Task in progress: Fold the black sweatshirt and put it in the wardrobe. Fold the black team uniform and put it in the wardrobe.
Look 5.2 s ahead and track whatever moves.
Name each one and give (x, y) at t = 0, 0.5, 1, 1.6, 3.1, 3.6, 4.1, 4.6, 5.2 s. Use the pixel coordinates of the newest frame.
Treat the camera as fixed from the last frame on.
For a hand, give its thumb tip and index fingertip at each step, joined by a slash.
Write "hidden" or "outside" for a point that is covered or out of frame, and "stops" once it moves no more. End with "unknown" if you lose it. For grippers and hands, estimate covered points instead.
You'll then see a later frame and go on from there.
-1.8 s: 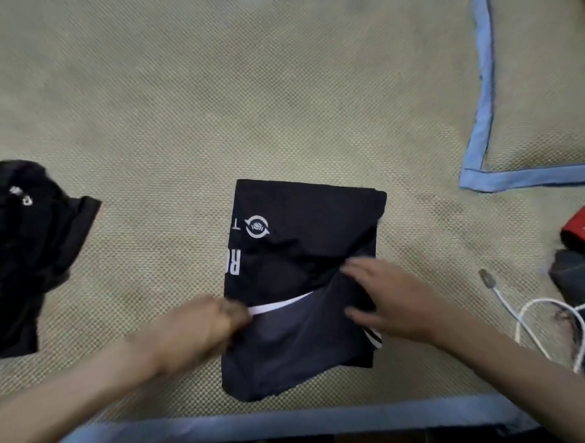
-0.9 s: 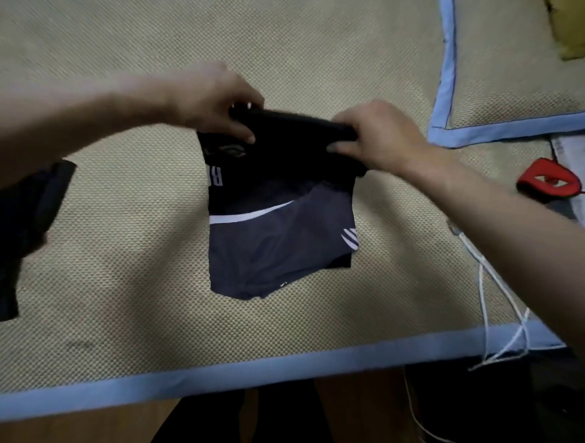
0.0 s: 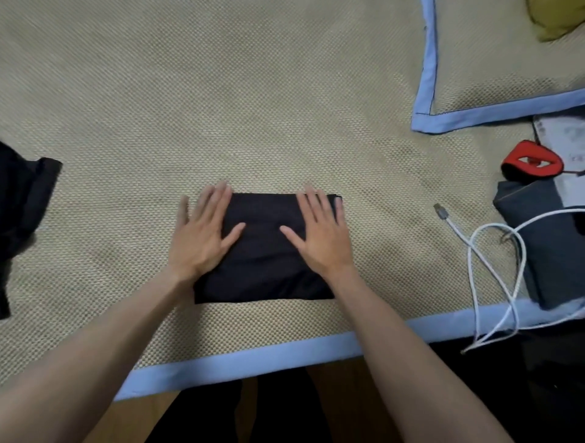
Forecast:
black sweatshirt with white print: (267, 248) (314, 203) hidden hidden hidden hidden hidden hidden hidden
left hand: (239, 226)/(226, 191) (246, 175)/(224, 159) unknown
right hand: (284, 227)/(302, 195) (371, 204)/(411, 201) unknown

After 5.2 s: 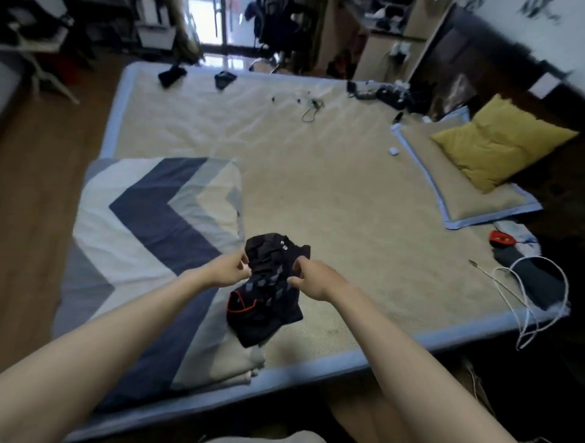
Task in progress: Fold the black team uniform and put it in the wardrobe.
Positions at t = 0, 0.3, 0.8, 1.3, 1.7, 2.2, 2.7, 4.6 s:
black Astralis team jersey: (268, 288) (270, 278) (291, 271) (334, 181) (379, 127) (439, 149) (466, 133) (434, 298)
left hand: (249, 273)/(245, 266) (240, 297)/(231, 297) (281, 263)/(290, 258) (329, 89)/(338, 100) (369, 4)/(360, 27) outside/(452, 0) outside (432, 232)/(418, 232)
right hand: (289, 278)/(298, 272) (275, 296)/(278, 286) (282, 258)/(274, 247) (362, 79)/(362, 83) outside outside outside (543, 249)/(514, 244)

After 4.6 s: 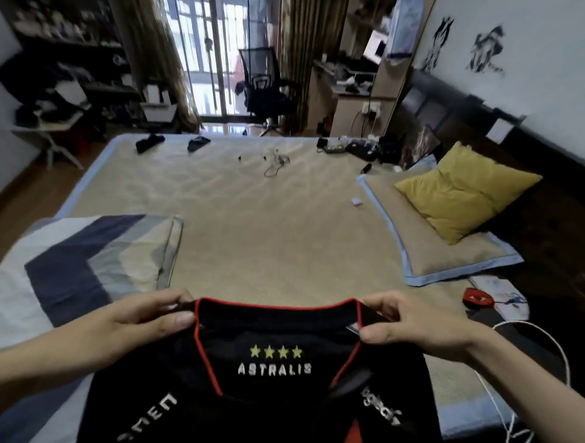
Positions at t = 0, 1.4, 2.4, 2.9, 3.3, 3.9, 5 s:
black Astralis team jersey: (265, 393) (262, 318) (263, 334) (276, 334) (279, 338) (277, 344) (260, 339)
left hand: (190, 310)/(203, 307) (238, 252)/(232, 258) (291, 299)/(295, 285) (331, 298)/(325, 280) (337, 302)/(326, 278) (335, 301)/(326, 279) (175, 298)/(175, 302)
right hand: (354, 331)/(334, 321) (282, 252)/(291, 259) (330, 274)/(343, 275) (343, 273)/(354, 273) (357, 276)/(364, 276) (363, 307)/(367, 309) (219, 311)/(220, 308)

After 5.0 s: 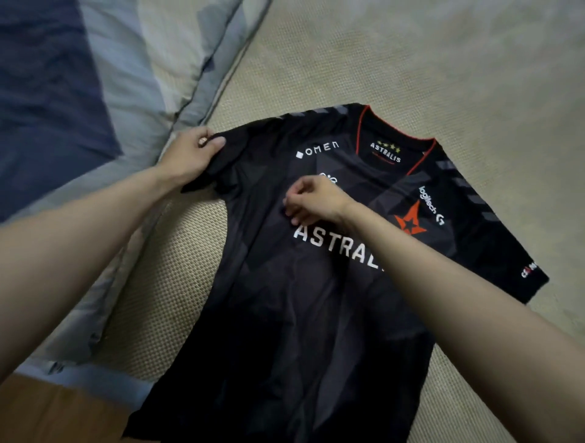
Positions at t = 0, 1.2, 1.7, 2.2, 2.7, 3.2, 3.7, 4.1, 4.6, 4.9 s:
black Astralis team jersey: (334, 283) (323, 287) (332, 286) (337, 297) (334, 294) (333, 292) (330, 293) (334, 295) (333, 295) (329, 290)
left hand: (223, 139)/(221, 145) (236, 250)/(220, 235) (211, 344)/(208, 332) (172, 355)/(175, 357) (135, 419)/(122, 409) outside (115, 425)/outside outside/(147, 435) outside outside
right hand: (287, 203)/(291, 200) (273, 201)/(274, 200) (395, 394)/(419, 424) outside outside outside outside outside outside outside

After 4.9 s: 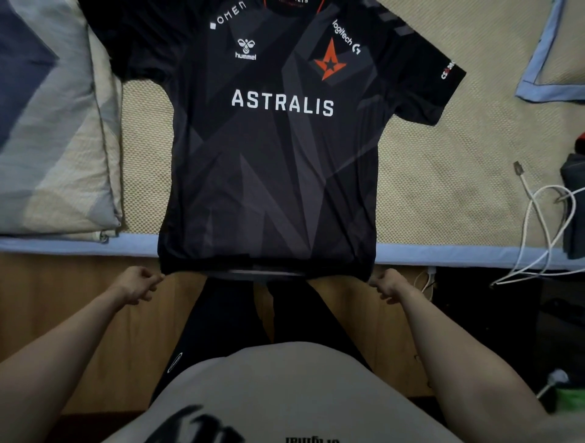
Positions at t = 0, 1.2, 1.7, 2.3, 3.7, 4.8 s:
black Astralis team jersey: (276, 137) (276, 142) (289, 115) (310, 125) (337, 114) (331, 158)
left hand: (163, 274)/(156, 284) (127, 44)/(119, 51) (295, 44)/(308, 51) (299, 26)/(307, 2) outside (303, 239)/(286, 234)
right hand: (368, 282)/(374, 287) (254, 112)/(253, 117) (296, 23)/(292, 29) (365, 100)/(369, 103) (451, 94)/(452, 95) (359, 229)/(368, 236)

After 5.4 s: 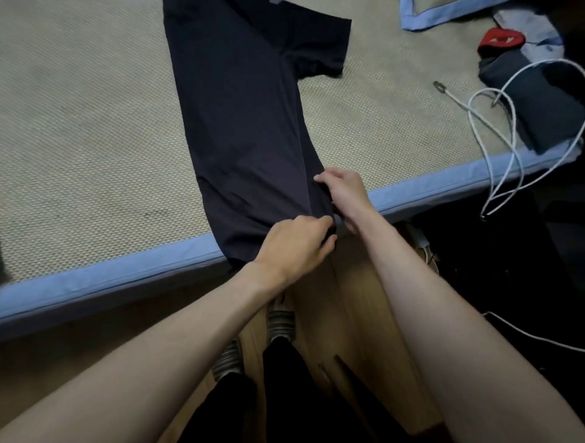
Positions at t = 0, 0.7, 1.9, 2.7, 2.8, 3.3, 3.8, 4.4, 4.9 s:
black Astralis team jersey: (251, 128) (257, 114) (250, 97) (232, 62) (235, 74) (236, 95) (220, 3) (243, 97) (250, 110)
left hand: (335, 232)/(322, 234) (244, 251)/(223, 264) (286, 30)/(284, 11) (159, 13)/(163, 7) (169, 18)/(168, 18) outside outside (184, 67)/(191, 52) (203, 75)/(197, 58)
right hand: (317, 180)/(311, 188) (323, 220)/(345, 222) (323, 36)/(317, 48) (239, 32)/(252, 10) (263, 4)/outside outside outside (275, 41)/(270, 29) (290, 51)/(289, 32)

